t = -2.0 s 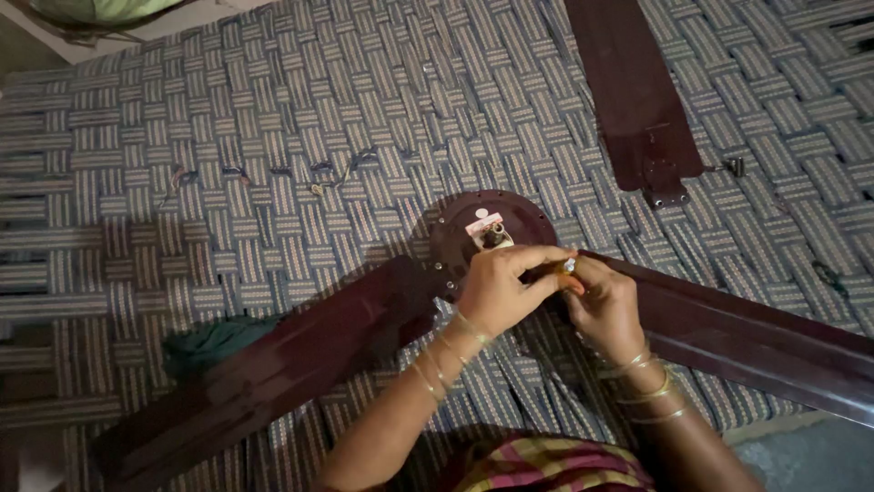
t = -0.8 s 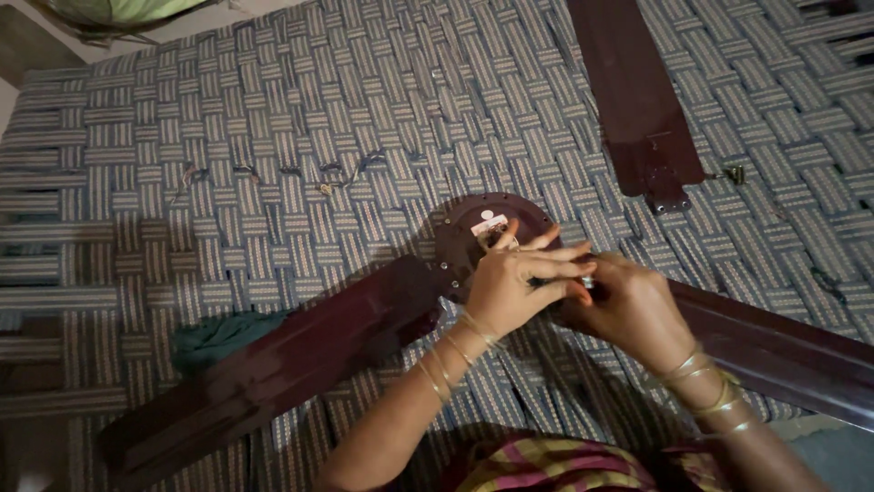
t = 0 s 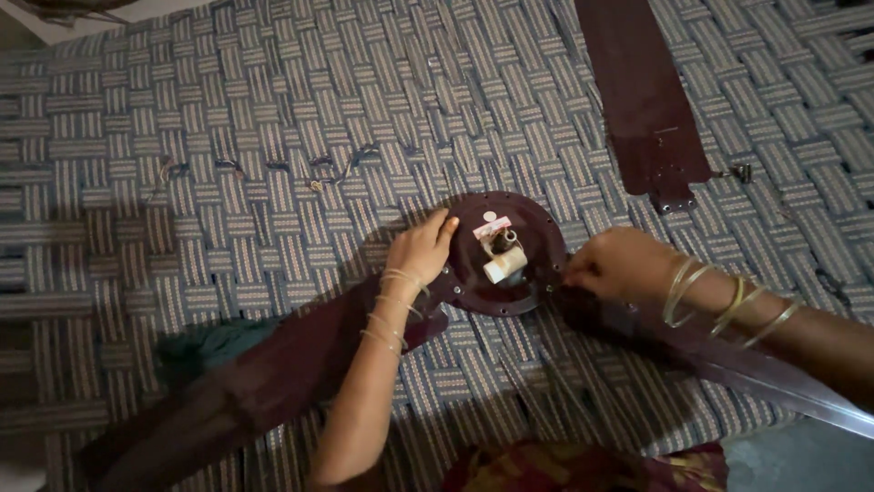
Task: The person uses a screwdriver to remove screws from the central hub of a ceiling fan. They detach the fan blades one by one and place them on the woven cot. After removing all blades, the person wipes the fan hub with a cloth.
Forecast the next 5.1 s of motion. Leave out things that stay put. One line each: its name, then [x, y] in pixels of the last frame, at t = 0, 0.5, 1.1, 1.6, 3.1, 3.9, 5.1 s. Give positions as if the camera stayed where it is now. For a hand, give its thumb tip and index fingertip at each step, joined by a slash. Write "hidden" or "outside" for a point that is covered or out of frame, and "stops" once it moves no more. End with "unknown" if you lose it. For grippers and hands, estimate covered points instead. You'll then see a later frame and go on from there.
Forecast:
yellow screwdriver: [571, 277] [566, 293] [566, 292] [566, 293] [561, 287] [569, 285] [530, 334]
left hand: [454, 218]/[444, 211] [455, 219]/[447, 212] [456, 219]/[446, 211] [455, 218]/[445, 212] [456, 216]/[447, 208] [455, 215]/[445, 207] [446, 240]/[448, 229]
right hand: [576, 279]/[567, 278] [591, 302]/[580, 294] [571, 297]/[574, 299] [601, 316]/[567, 286] [593, 299]/[561, 283] [572, 285]/[563, 283] [546, 356]/[537, 335]

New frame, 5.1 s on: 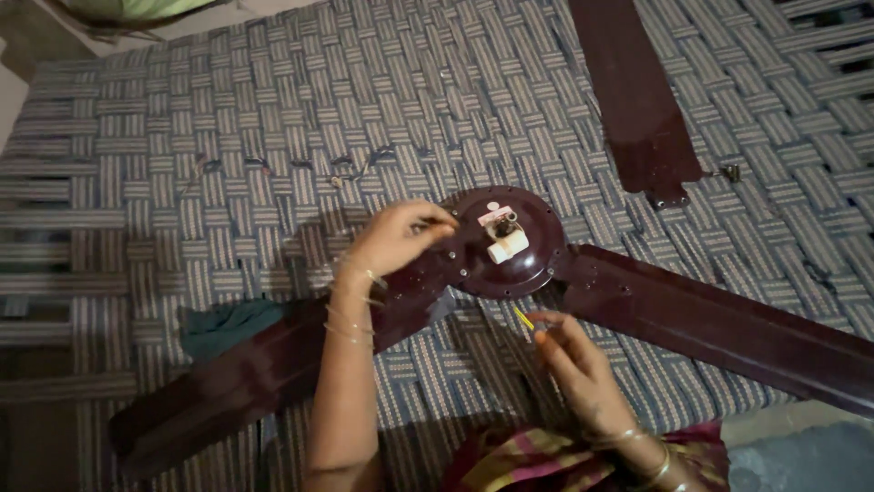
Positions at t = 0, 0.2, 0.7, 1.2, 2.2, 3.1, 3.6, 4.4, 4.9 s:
yellow screwdriver: [527, 321] [530, 297] [564, 301] [553, 301] [508, 253] [502, 256] [501, 252] [485, 258] [475, 254]
left hand: [449, 233]/[452, 224] [497, 290]/[509, 271] [552, 281]/[563, 274] [552, 288]/[557, 283] [447, 286]/[443, 262] [446, 289]/[441, 265] [449, 286]/[441, 265] [479, 261]/[496, 230] [478, 262]/[470, 246]
right hand: [542, 340]/[534, 323] [542, 316]/[534, 309] [581, 318]/[570, 306] [577, 310]/[559, 309] [495, 260]/[499, 244] [484, 264]/[496, 255] [481, 260]/[503, 257] [478, 273]/[487, 257] [481, 266]/[469, 245]

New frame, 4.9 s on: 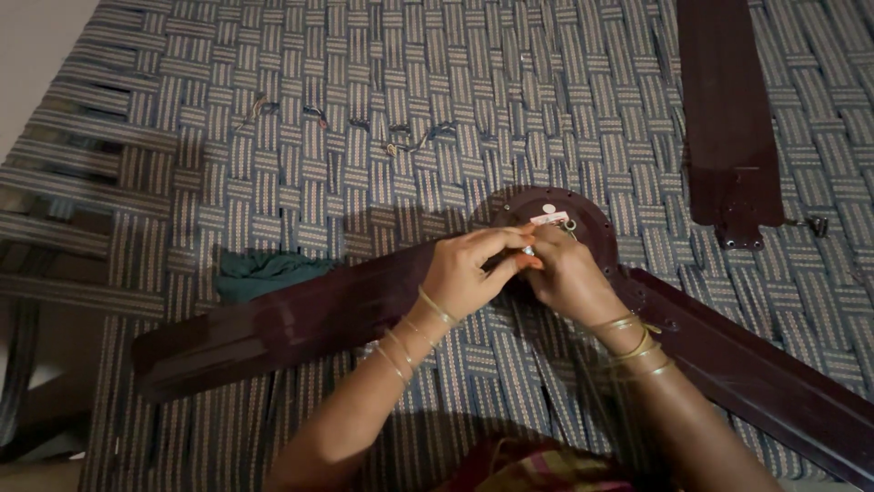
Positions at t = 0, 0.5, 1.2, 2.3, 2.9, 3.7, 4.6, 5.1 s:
left hand: [530, 261]/[524, 242] [524, 259]/[509, 233] [519, 263]/[524, 240] [532, 271]/[508, 246] [524, 266]/[536, 236] [520, 261]/[538, 243] [527, 264]/[531, 241] [527, 263]/[531, 231]
right hand: [528, 265]/[521, 240] [520, 258]/[524, 235] [526, 258]/[538, 234] [521, 266]/[533, 237] [526, 263]/[530, 244] [533, 264]/[540, 228] [519, 277]/[513, 247] [535, 266]/[531, 231]

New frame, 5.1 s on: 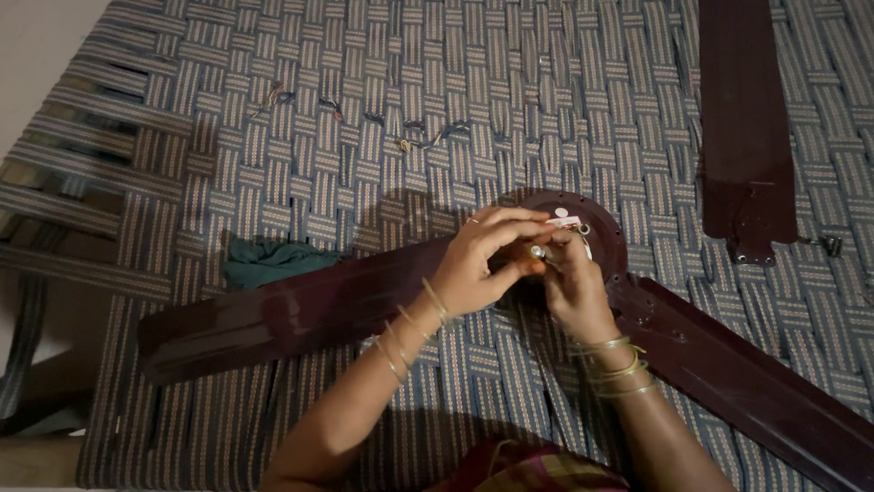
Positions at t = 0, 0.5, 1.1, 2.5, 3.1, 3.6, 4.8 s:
yellow screwdriver: [534, 253] [535, 255] [535, 251] [535, 253] [527, 250] [439, 217] [424, 217]
small metal screw: hidden hidden hidden hidden hidden [508, 277] [849, 259]
left hand: [539, 266]/[545, 234] [543, 267]/[543, 234] [541, 267]/[546, 233] [541, 273]/[545, 233] [534, 263]/[537, 245] [421, 179]/[437, 168] [413, 184]/[425, 170]
right hand: [546, 269]/[544, 234] [539, 268]/[532, 241] [539, 270]/[541, 231] [537, 270]/[538, 237] [525, 275]/[540, 234] [512, 278]/[510, 265] [858, 254]/[866, 252]

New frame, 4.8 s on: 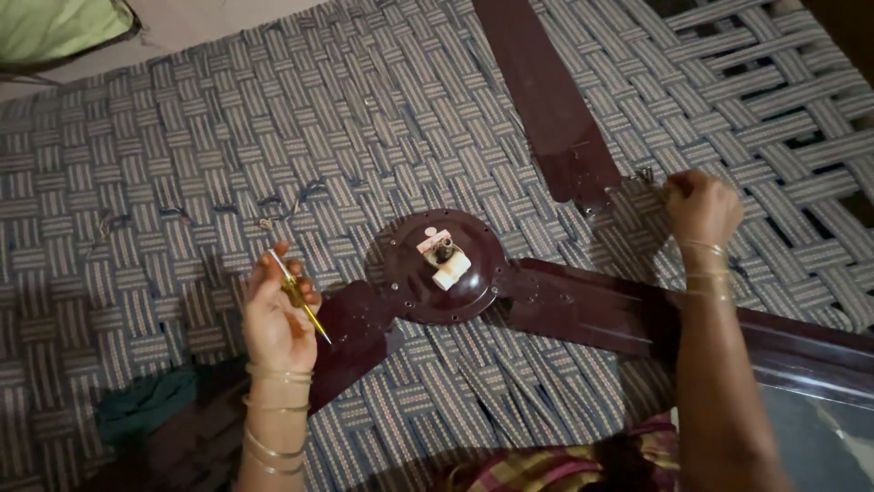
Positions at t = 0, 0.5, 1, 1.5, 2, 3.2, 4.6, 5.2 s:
yellow screwdriver: [296, 294] [320, 275] [364, 264] [363, 268] [369, 270] [390, 276] stops
left hand: [271, 267]/[280, 248] [304, 261]/[299, 241] [364, 263]/[359, 240] [370, 270]/[364, 248] [380, 274]/[371, 258] [383, 284]/[391, 260] [388, 283]/[379, 271] [405, 277]/[384, 271]
right hand: [669, 184]/[673, 181] [689, 176]/[681, 168] [505, 235]/[496, 230] [501, 241]/[494, 234] [506, 244]/[497, 237] [399, 267]/[381, 260] [398, 278]/[361, 268] [397, 276]/[370, 268]

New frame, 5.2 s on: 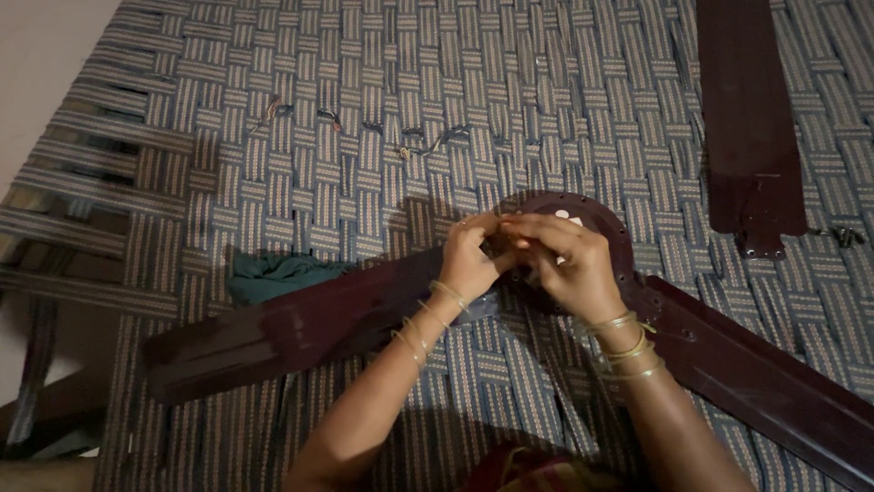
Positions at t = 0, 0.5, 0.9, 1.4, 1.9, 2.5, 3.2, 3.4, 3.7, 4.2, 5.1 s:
yellow screwdriver: [512, 241] [522, 236] [520, 233] [519, 233] [517, 236] [520, 230] [519, 232] [520, 231] [501, 213] [440, 212] [443, 255]
left hand: [525, 247]/[507, 235] [510, 246]/[511, 230] [513, 249]/[522, 225] [512, 248]/[518, 228] [510, 248]/[516, 231] [514, 248]/[516, 222] [521, 249]/[528, 223] [508, 245]/[515, 218] [512, 226]/[505, 199] [450, 204]/[460, 214] [460, 259]/[462, 254]
right hand: [527, 242]/[507, 226] [536, 242]/[520, 219] [536, 237]/[529, 228] [535, 238]/[525, 220] [534, 239]/[521, 221] [525, 243]/[522, 220] [542, 237]/[525, 216] [535, 244]/[520, 218] [549, 228]/[548, 206] [503, 256]/[510, 253] [516, 255]/[515, 253]

